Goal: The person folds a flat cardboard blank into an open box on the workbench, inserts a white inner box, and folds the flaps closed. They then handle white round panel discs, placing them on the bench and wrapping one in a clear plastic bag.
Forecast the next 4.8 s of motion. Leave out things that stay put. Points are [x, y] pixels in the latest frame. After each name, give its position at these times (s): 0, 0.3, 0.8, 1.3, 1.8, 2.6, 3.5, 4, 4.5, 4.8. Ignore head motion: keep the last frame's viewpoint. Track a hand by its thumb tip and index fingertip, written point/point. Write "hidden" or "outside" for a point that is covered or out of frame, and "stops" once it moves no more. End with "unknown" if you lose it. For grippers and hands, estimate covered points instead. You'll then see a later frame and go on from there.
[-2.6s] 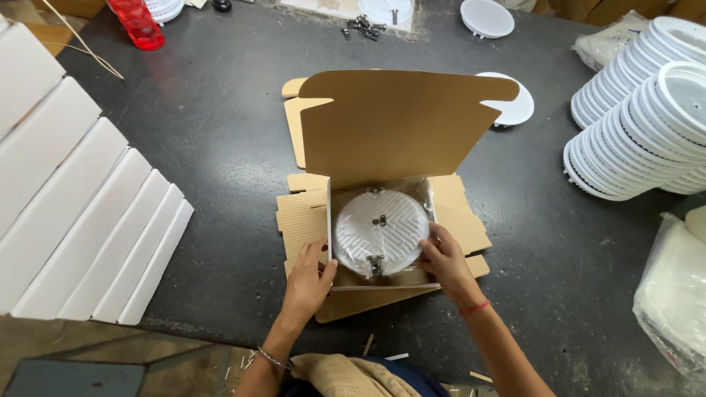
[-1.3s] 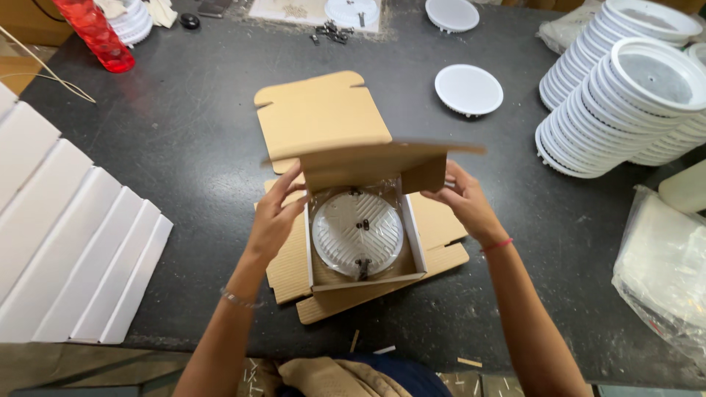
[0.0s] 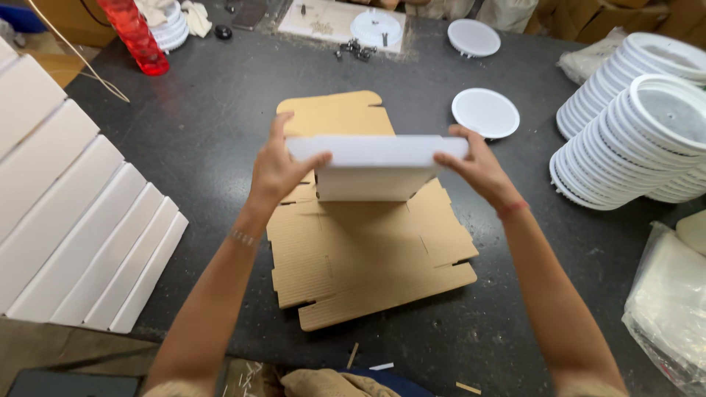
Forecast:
white cardboard box with panel inside: [373, 168] [371, 159] [374, 156] [374, 156] [378, 155] [374, 158] [382, 222] [380, 262] [372, 274] [430, 250]
left hand: [325, 159]/[289, 121] [327, 143]/[313, 127] [316, 98]/[313, 100] [319, 101]/[318, 103] [321, 106]/[316, 107] [338, 191]/[318, 133] [290, 335]/[316, 298] [286, 233]/[286, 230] [256, 269]/[258, 279] [271, 242]/[236, 233]
right hand: [438, 158]/[453, 132] [441, 149]/[441, 124] [447, 112]/[446, 113] [445, 117]/[444, 113] [446, 120]/[443, 103] [433, 152]/[435, 133] [440, 216]/[422, 218] [438, 267]/[425, 265] [434, 265]/[429, 261] [491, 280]/[477, 272]

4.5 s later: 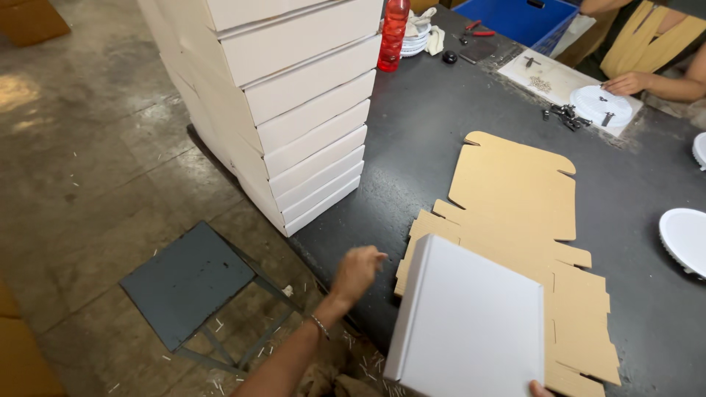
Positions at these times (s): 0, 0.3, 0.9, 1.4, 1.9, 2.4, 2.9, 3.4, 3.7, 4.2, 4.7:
white cardboard box with panel inside: [472, 325] [552, 345] outside [496, 324] [457, 270] [359, 236] [343, 239] stops
brown cardboard box blank: [513, 237] [513, 237] [513, 237] [513, 237] [513, 237] [513, 237] [513, 237] [584, 324] [582, 329] [616, 337] [597, 323]
left hand: [382, 253]/[377, 262] [401, 239]/[379, 216] [458, 272]/[458, 242] [361, 247]/[334, 220] outside outside [429, 393]/[441, 388] [426, 301]/[413, 274] [409, 290]/[406, 272] [431, 287]/[421, 266] [442, 310]/[443, 301]
right hand: [548, 362]/[538, 355] outside outside [571, 395]/[541, 370] [511, 345]/[497, 324] [381, 275]/[393, 270] [487, 351]/[492, 344] outside outside outside outside

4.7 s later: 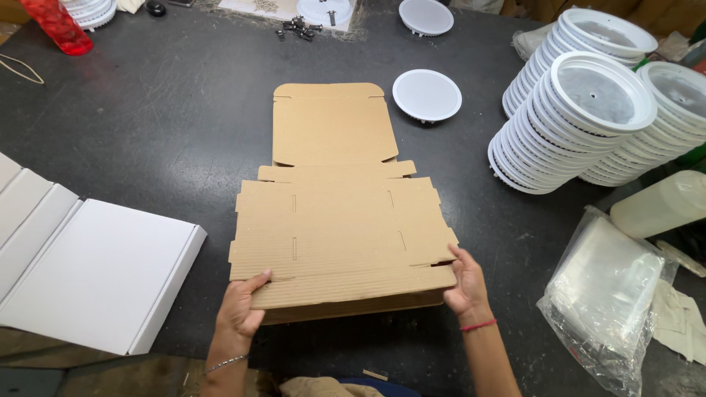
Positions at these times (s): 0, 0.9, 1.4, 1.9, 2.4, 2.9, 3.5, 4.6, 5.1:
left hand: [267, 270]/[269, 260] [322, 233]/[320, 233] [308, 197]/[297, 182] [334, 192]/[328, 194] [292, 165]/[304, 183] [304, 336]/[297, 315] [315, 292]/[312, 276] [283, 185]/[303, 187] [279, 200]/[302, 201]
right hand: [445, 251]/[435, 248] [396, 229]/[387, 227] [389, 198]/[394, 193] [377, 202]/[382, 193] [413, 175]/[395, 183] [416, 318]/[409, 307] [364, 333]/[361, 303] [372, 322]/[363, 315] [444, 245]/[446, 243]

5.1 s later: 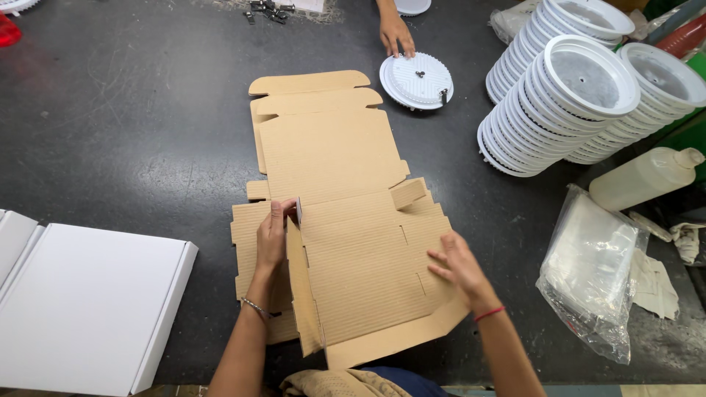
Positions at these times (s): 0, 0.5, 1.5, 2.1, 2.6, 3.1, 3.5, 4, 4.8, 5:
brown cardboard box blank: [347, 221] [344, 228] [348, 199] [353, 204] [355, 203] [347, 204] [359, 208] [357, 206] [353, 214] [357, 206]
left hand: [274, 203]/[296, 201] [272, 209]/[289, 211] [292, 213]/[273, 198] [312, 218]/[287, 207] [320, 219]/[285, 206] [309, 247]/[279, 240] [357, 273]/[342, 260] [360, 274]/[343, 266] [409, 308]/[391, 272] [390, 291]/[395, 291]
right hand: [446, 235]/[444, 231] [406, 357]/[383, 331] [370, 303]/[342, 294] [355, 310]/[333, 288] [374, 312]/[366, 277] [349, 283]/[345, 259] [380, 279]/[375, 265] [364, 275]/[380, 270] [437, 256]/[430, 245] [481, 268]/[468, 251]

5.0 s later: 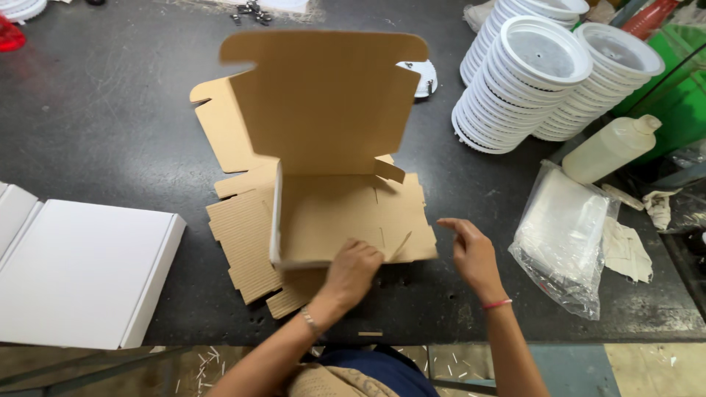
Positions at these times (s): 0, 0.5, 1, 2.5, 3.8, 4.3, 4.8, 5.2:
brown cardboard box blank: [336, 182] [363, 193] [351, 190] [346, 171] [343, 169] [350, 174] [286, 156] [68, 227]
left hand: [370, 261]/[376, 261] [332, 266]/[331, 251] [308, 239]/[312, 235] [321, 238]/[324, 234] [330, 224]/[330, 219] [355, 229]/[333, 233] [291, 247]/[285, 228] [143, 278]/[134, 247]
right hand: [456, 237]/[444, 221] [398, 290]/[388, 260] [409, 255]/[396, 239] [385, 215]/[368, 216] [368, 222]/[355, 205] [355, 228]/[362, 219] [324, 252]/[317, 235] [360, 218]/[362, 205]

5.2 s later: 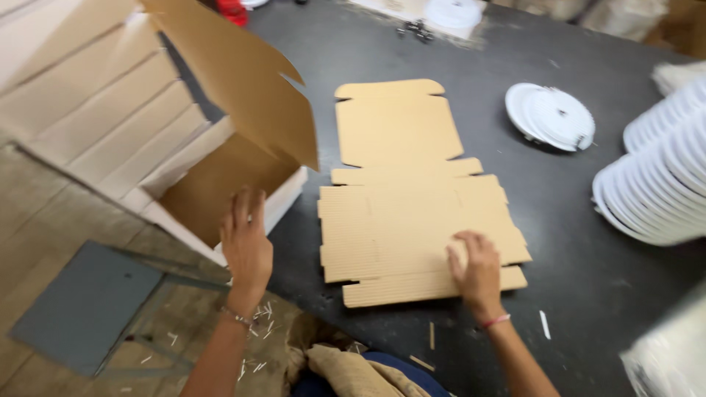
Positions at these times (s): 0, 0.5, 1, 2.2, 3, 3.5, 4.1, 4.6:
brown cardboard box blank: [410, 204] [440, 202] [461, 195] [457, 201] [458, 175] [459, 170] [451, 194] [463, 179]
left hand: [257, 225]/[261, 198] [328, 249]/[321, 228] [334, 231]/[333, 209] [323, 222]/[313, 207] [410, 277]/[400, 240] [405, 247]/[401, 240] [397, 196]/[392, 179] [417, 196]/[411, 192]
right hand: [451, 251]/[457, 238] [506, 267]/[525, 255] [467, 371]/[465, 362] [527, 291]/[530, 282] [460, 288]/[487, 269] [469, 255]/[458, 252] [472, 219]/[492, 212] [460, 214]/[468, 208]

